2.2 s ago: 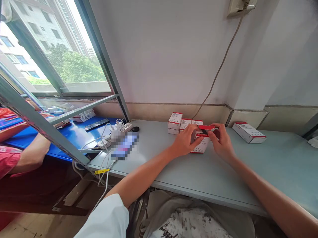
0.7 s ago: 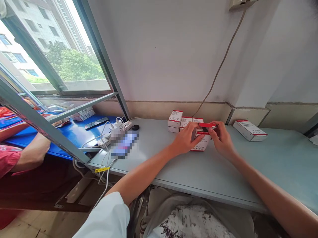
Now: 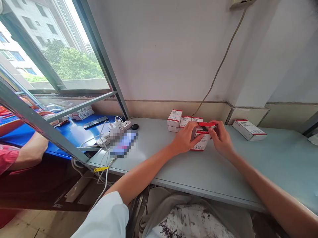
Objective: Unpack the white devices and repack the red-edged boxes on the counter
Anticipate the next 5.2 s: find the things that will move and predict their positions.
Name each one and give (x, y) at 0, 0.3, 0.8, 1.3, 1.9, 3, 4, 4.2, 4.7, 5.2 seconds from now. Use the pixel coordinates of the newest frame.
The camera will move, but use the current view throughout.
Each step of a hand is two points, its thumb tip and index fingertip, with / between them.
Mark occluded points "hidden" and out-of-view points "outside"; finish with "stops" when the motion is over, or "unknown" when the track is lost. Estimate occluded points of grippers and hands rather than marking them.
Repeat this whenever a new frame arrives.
right hand: (209, 128)/(208, 125) (209, 127)/(208, 126) (209, 127)/(207, 126) (209, 127)/(206, 128) (209, 127)/(206, 128) (209, 127)/(205, 130) stops

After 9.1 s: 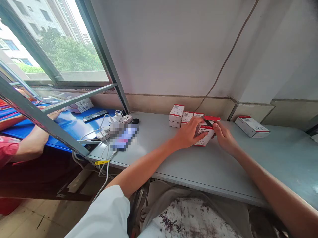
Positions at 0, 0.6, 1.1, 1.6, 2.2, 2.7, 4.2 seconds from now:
left hand: (208, 134)/(205, 123) (208, 135)/(206, 121) (209, 137)/(208, 122) (209, 136)/(207, 122) (202, 128)/(203, 121) stops
right hand: (213, 123)/(209, 129) (214, 123)/(207, 127) (214, 124)/(208, 129) (214, 123)/(211, 125) (205, 128)/(207, 122) (207, 126)/(210, 119) (212, 126)/(217, 124)

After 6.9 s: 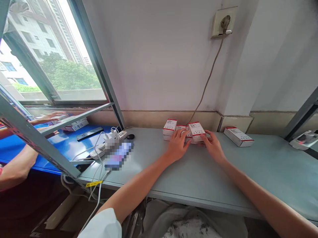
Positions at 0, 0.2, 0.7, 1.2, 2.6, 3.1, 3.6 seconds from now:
white cardboard box with red edges: (197, 132) (193, 133) (186, 130) (186, 129) (181, 127) stops
left hand: (191, 141)/(191, 132) (190, 141)/(193, 133) (182, 138)/(189, 130) (184, 138)/(186, 131) (184, 137)/(181, 127) (185, 135)/(181, 127) (185, 134)/(179, 126)
right hand: (201, 134)/(201, 131) (198, 136)/(198, 132) (191, 144)/(188, 139) (191, 149)/(186, 136) (190, 146)/(187, 134) stops

